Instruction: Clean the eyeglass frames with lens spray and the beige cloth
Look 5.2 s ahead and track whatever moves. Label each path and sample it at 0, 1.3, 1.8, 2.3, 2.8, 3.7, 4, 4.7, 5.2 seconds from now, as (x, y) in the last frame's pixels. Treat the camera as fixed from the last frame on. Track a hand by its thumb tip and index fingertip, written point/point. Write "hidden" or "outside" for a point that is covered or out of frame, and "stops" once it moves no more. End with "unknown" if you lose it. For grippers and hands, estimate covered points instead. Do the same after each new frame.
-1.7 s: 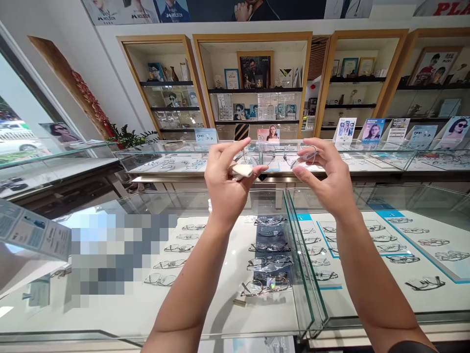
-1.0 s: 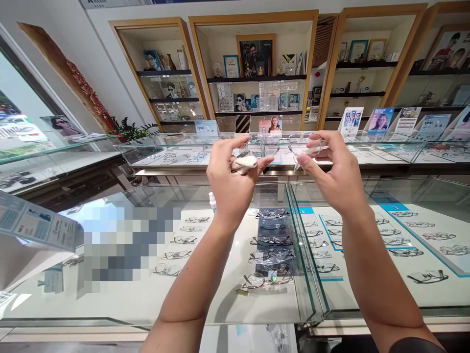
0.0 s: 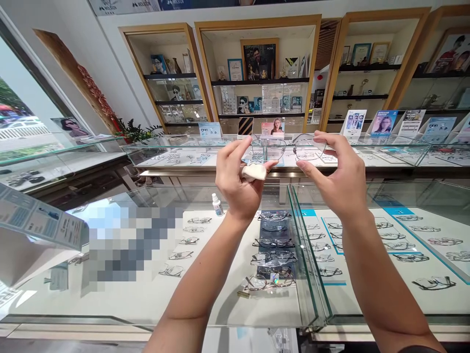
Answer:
thin silver wire eyeglasses: (285, 149) (282, 146) (288, 147) (288, 147) (279, 152) stops
beige cleaning cloth: (254, 172) (247, 163) (249, 161) (252, 162) (248, 161) (252, 165) (249, 165) stops
left hand: (274, 162)/(251, 139) (273, 155)/(251, 137) (271, 154)/(257, 142) (271, 153)/(259, 145) (272, 154)/(250, 142) (272, 158)/(247, 138) (270, 156)/(243, 138) (272, 160)/(246, 138) (270, 160)/(248, 139)
right hand: (301, 161)/(311, 140) (302, 159)/(313, 136) (305, 157)/(317, 134) (306, 156)/(314, 134) (296, 157)/(309, 143) (293, 159)/(309, 142) (297, 157)/(307, 142) (313, 147)/(310, 146) (311, 150)/(309, 149)

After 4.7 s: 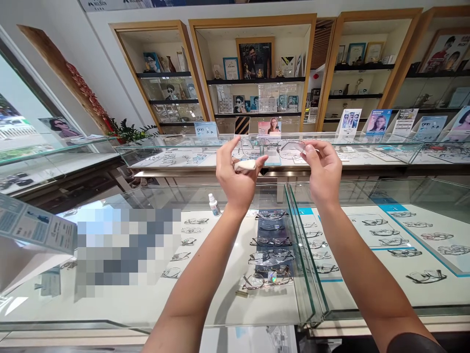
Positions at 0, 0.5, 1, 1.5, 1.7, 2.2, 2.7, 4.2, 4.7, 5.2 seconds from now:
thin silver wire eyeglasses: (272, 149) (273, 149) (270, 149) (274, 150) (278, 152) (282, 156) (277, 164) (274, 160) (279, 208) (281, 216)
beige cleaning cloth: (245, 166) (244, 163) (243, 166) (248, 166) (251, 162) (256, 167) (260, 171) (259, 169) (274, 202) (276, 216)
left hand: (267, 159)/(241, 138) (265, 159)/(244, 139) (263, 161)/(236, 137) (269, 159)/(246, 140) (271, 158)/(254, 144) (277, 165)/(260, 143) (285, 175)/(273, 148) (282, 163)/(275, 170) (273, 212)/(272, 210) (273, 233)/(273, 218)
right hand: (308, 146)/(305, 145) (306, 149)/(304, 148) (306, 148)/(305, 147) (309, 145)/(308, 147) (312, 145)/(310, 146) (304, 154)/(304, 150) (290, 171)/(291, 174) (277, 173)/(272, 169) (289, 159)/(293, 169) (286, 159)/(290, 173)

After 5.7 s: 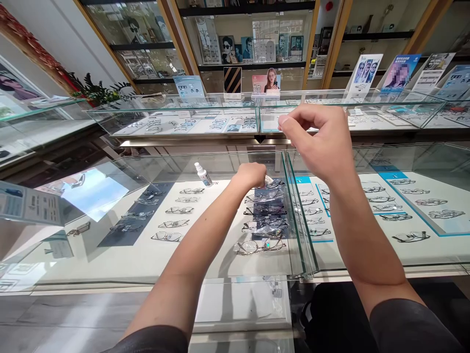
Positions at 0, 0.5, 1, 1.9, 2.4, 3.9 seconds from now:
black-rimmed eyeglasses: hidden (269, 184) (264, 138) (262, 101) (253, 84) (254, 92)
beige cleaning cloth: (268, 179) (270, 178) (248, 134) (221, 114) (218, 114) (216, 111)
left hand: (263, 189)/(263, 182) (266, 187)/(267, 181) (264, 142)/(261, 145) (268, 115)/(261, 125) (251, 115)/(248, 120) (258, 110)/(251, 118)
right hand: (278, 118)/(284, 138) (280, 121)/(284, 143) (281, 119)/(284, 140) (270, 127)/(276, 133) (319, 94)/(314, 100) (279, 121)/(270, 116)

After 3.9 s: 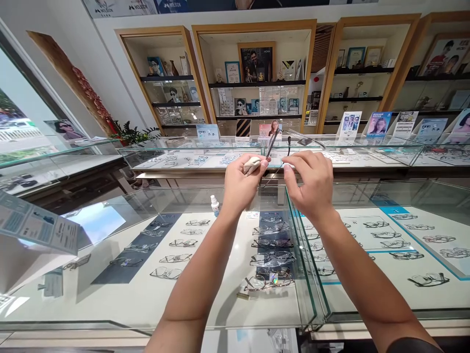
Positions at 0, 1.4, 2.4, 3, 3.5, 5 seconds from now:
black-rimmed eyeglasses: (273, 153) (284, 165) (298, 158) (301, 186) (282, 204) (282, 201)
beige cleaning cloth: (252, 165) (264, 168) (255, 211) stops
small white spray bottle: (215, 205) (215, 205) hidden (218, 201) (253, 213) (249, 204)
left hand: (274, 161)/(268, 164) (272, 169)/(269, 164) (224, 185)/(189, 175) (229, 203)/(224, 200) (244, 193)/(258, 216) (250, 196)/(254, 208)
right hand: (287, 167)/(280, 163) (279, 173)/(273, 169) (297, 166)/(290, 173) (299, 192)/(295, 198) (283, 206)/(279, 214) (285, 203)/(279, 211)

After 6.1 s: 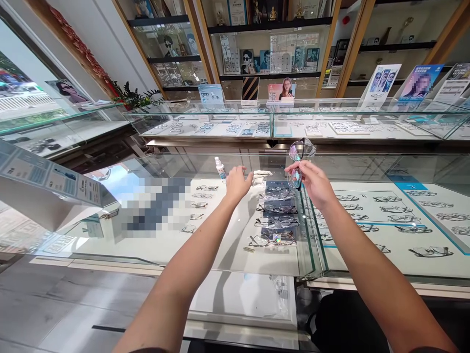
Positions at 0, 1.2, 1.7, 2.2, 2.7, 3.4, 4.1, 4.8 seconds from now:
black-rimmed eyeglasses: (297, 164) (291, 166) (281, 175) (275, 182) stops
beige cleaning cloth: (261, 176) (253, 172) (267, 166) (262, 173) (275, 171) stops
left hand: (251, 173)/(247, 171) (250, 160)/(249, 164) (257, 160)/(261, 162) (266, 167)/(260, 168) (275, 171)/(273, 172) (277, 175)/(275, 175) (268, 169)/(274, 173) (264, 164)/(271, 173)
right hand: (298, 163)/(293, 170) (292, 169)/(285, 176) (284, 176)/(278, 185) (276, 184)/(272, 197) (275, 186)/(271, 197) (277, 184)/(273, 196) (279, 185)/(275, 196) (278, 184)/(274, 192)

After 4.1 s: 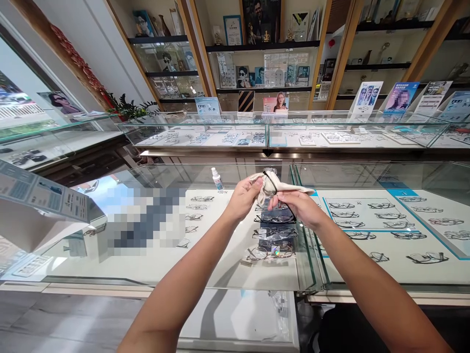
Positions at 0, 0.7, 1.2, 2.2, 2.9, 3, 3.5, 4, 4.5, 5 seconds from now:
black-rimmed eyeglasses: (275, 193) (275, 193) (293, 174) (286, 179) (291, 176) (296, 173) (307, 167) (303, 170) (301, 171) (295, 175)
beige cleaning cloth: (272, 183) (272, 184) (276, 188) (280, 200) (277, 190) (277, 185) (249, 167) (242, 178) (241, 188) (248, 187)
left hand: (266, 180)/(271, 184) (262, 175)/(268, 184) (275, 183)/(281, 188) (279, 189)/(283, 197) (264, 174)/(275, 183) (261, 171)/(271, 178) (232, 160)/(246, 158) (241, 171)/(240, 171) (240, 189)/(235, 185) (262, 182)/(255, 162)
right hand: (277, 195)/(273, 207) (276, 194)/(272, 203) (294, 177)/(289, 182) (285, 183)/(277, 183) (292, 176)/(286, 175) (297, 172)/(293, 170) (311, 164)/(309, 166) (307, 168)/(303, 174) (305, 169)/(301, 176) (299, 176)/(296, 187)

